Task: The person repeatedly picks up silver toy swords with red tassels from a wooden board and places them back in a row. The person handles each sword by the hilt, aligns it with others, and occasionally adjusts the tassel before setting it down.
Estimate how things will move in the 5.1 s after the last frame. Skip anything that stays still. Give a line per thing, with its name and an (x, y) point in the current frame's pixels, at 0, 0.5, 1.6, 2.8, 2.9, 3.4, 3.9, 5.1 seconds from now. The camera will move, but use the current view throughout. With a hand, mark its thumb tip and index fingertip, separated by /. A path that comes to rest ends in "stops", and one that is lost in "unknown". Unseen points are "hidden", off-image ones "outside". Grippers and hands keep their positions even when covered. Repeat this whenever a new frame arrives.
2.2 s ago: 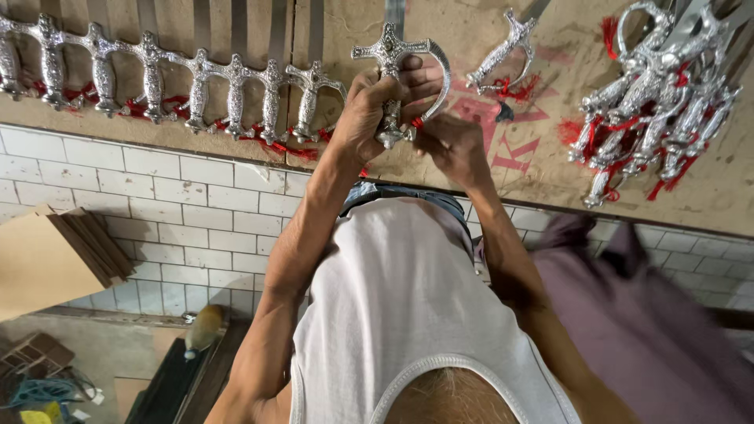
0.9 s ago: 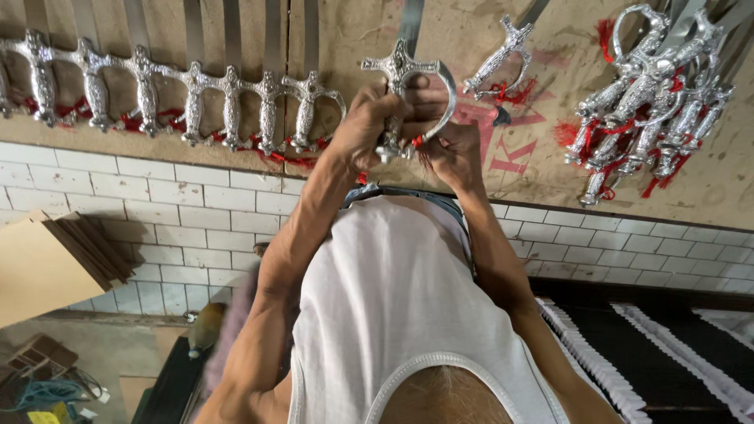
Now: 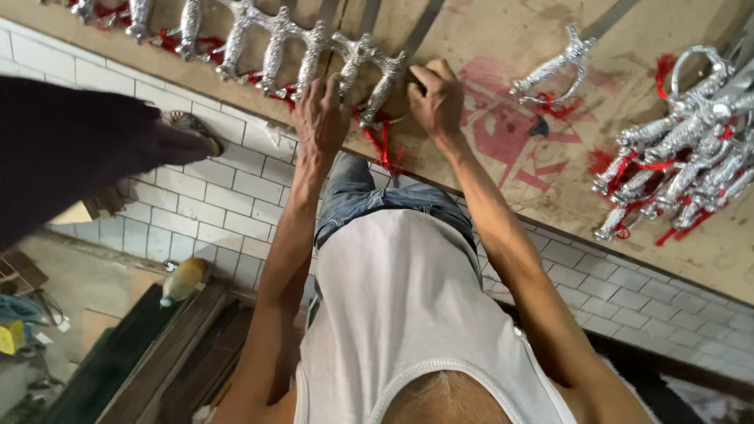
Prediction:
silver toy sword with red tassel: (554, 66) (554, 66) (554, 66) (554, 66) (554, 66) (600, 102) (649, 118) (641, 118)
silver toy sword with red tassel: hidden hidden hidden hidden hidden hidden outside (542, 76)
left hand: (349, 91)/(335, 65) (361, 97)/(352, 72) (363, 68)/(349, 47) (376, 91)/(371, 75) (400, 96)/(399, 84) (594, 163)/(622, 91) (598, 166)/(656, 103) (537, 88)/(543, 74)
right hand: (408, 82)/(412, 60) (424, 81)/(422, 67) (429, 79)/(427, 63) (504, 125)/(517, 110) (547, 143)/(562, 128) (646, 125)/(738, 92) (719, 175)/outside (513, 145)/(509, 132)

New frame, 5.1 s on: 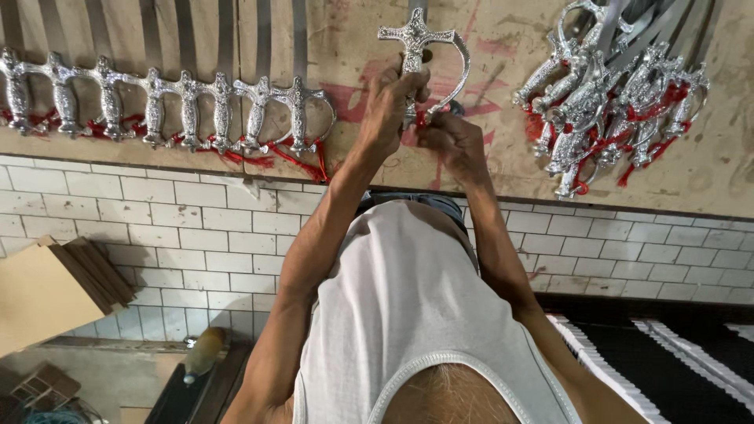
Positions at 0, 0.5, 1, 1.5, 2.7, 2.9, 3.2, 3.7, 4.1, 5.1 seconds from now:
silver toy sword with red tassel: (413, 65) (408, 73) (421, 71) (380, 101) (335, 116) stops
small dark piece: (455, 108) (455, 108) (455, 108) (455, 108) (455, 108) (455, 108) (462, 113) (473, 121) (710, 138) (693, 130)
left hand: (422, 76)/(428, 63) (417, 85)/(421, 67) (420, 74)/(434, 73) (386, 101)/(387, 106) (306, 127)/(287, 102) (305, 131)/(287, 106) (323, 135)/(315, 119) (375, 135)/(375, 123) (434, 130)/(437, 115) (498, 110)/(506, 86)
right hand: (428, 133)/(421, 122) (437, 127)/(427, 120) (434, 123)/(425, 117) (414, 171)/(409, 161) (353, 92)/(350, 84) (353, 95)/(349, 85) (405, 112)/(405, 94) (472, 118)/(473, 113) (703, 133)/(700, 130) (485, 150)/(479, 138)

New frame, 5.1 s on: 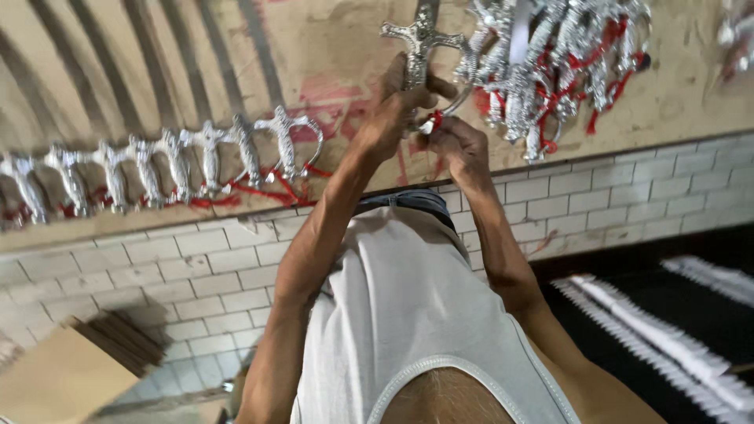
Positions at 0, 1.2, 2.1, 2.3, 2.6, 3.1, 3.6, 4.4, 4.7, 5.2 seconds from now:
silver toy sword with red tassel: (418, 61) (328, 137) (318, 137) stops
silver toy sword with red tassel: hidden hidden hidden hidden hidden hidden (517, 89) (393, 84) (387, 107) (361, 99)
left hand: (427, 96)/(430, 70) (300, 152)/(278, 130) (303, 145)/(276, 128) (301, 145)/(274, 126) (300, 147)/(276, 128) (306, 156)/(281, 151) (373, 145)/(365, 124) (411, 102)/(379, 90) (394, 105)/(386, 106) (361, 83)/(365, 91)
right hand: (435, 135)/(427, 125) (348, 121)/(342, 103) (336, 112)/(329, 103) (329, 110)/(322, 102) (330, 112)/(325, 103) (368, 115)/(365, 93) (514, 61)/(530, 47) (443, 43)/(439, 47) (425, 55)/(411, 63) (405, 135)/(395, 107)

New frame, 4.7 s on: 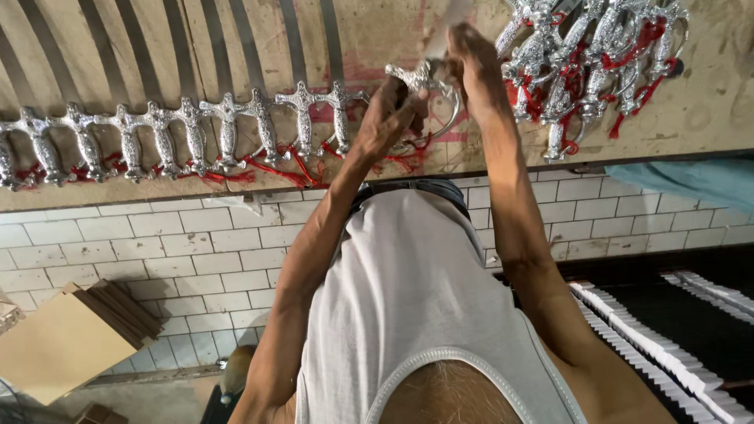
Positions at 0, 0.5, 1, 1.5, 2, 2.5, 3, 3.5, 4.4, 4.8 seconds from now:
silver toy sword with red tassel: (415, 92) (389, 82) (382, 89) (383, 101) (400, 106) (379, 110) stops
silver toy sword with red tassel: hidden hidden hidden hidden hidden hidden hidden (545, 48) (388, 81) (395, 78)
left hand: (422, 91)/(412, 92) (391, 65)/(393, 74) (383, 68)/(384, 79) (384, 73)/(384, 81) (353, 114)/(340, 105) (359, 113)/(338, 112) (357, 125)/(333, 113) (396, 134)/(387, 124) (408, 83)/(409, 68) (412, 90)/(411, 79)
right hand: (458, 41)/(441, 49) (428, 123)/(420, 94) (422, 132)/(417, 128) (435, 172)/(425, 168) (429, 115)/(425, 84) (397, 88)/(390, 76) (399, 100)/(400, 84) (523, 32)/(548, 23) (422, 104)/(424, 101) (512, 35)/(511, 36)

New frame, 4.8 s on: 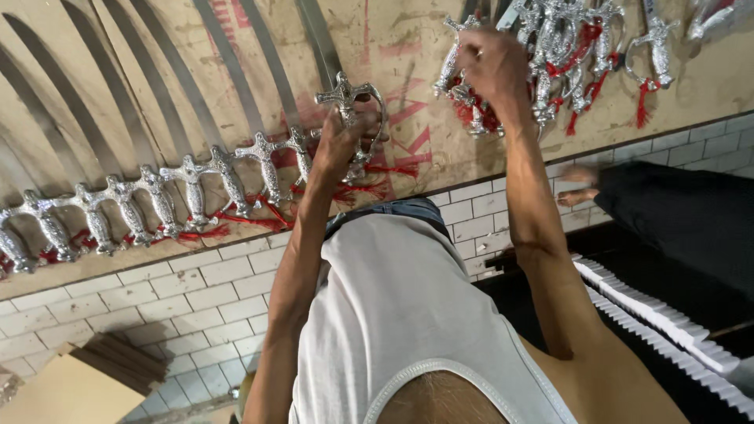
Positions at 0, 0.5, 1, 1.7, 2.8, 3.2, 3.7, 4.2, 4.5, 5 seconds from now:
silver toy sword with red tassel: (451, 61) (451, 61) (451, 61) (451, 61) (451, 61) (451, 61) (451, 61) (451, 61) (448, 61) (432, 120)
silver toy sword with red tassel: (349, 115) (348, 138) (380, 151) (378, 150) (371, 145) stops
left hand: (369, 118)/(367, 106) (376, 148)/(372, 128) (402, 157)/(390, 144) (407, 159)/(401, 149) (344, 180)/(354, 168) (348, 185)/(353, 171) (367, 176)/(363, 160) (332, 192)/(323, 184) (327, 197)/(320, 188) (326, 197)/(319, 188)
right hand: (460, 47)/(458, 48) (389, 123)/(385, 107) (454, 40)/(435, 67) (440, 54)/(416, 56) (399, 125)/(391, 113) (396, 127)/(392, 110) (461, 84)/(465, 79) (490, 67)/(493, 60) (443, 51)/(462, 35) (426, 133)/(440, 116)

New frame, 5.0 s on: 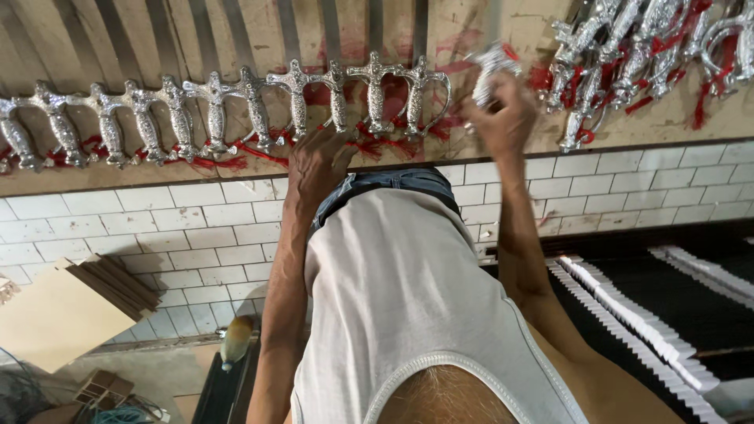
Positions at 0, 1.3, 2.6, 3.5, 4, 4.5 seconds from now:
silver toy sword with red tassel: (488, 77) (447, 90) (466, 80) (419, 85) hidden hidden
left hand: (353, 147)/(347, 136) (459, 107)/(445, 91) (457, 108)/(456, 79) (402, 90)/(394, 80) (313, 70)/(298, 55) (365, 93)/(361, 82)
right hand: (469, 96)/(488, 80) (471, 28)/(470, 26) outside/(508, 13) (429, 75)/(429, 48) outside (616, 15)/(634, 1)

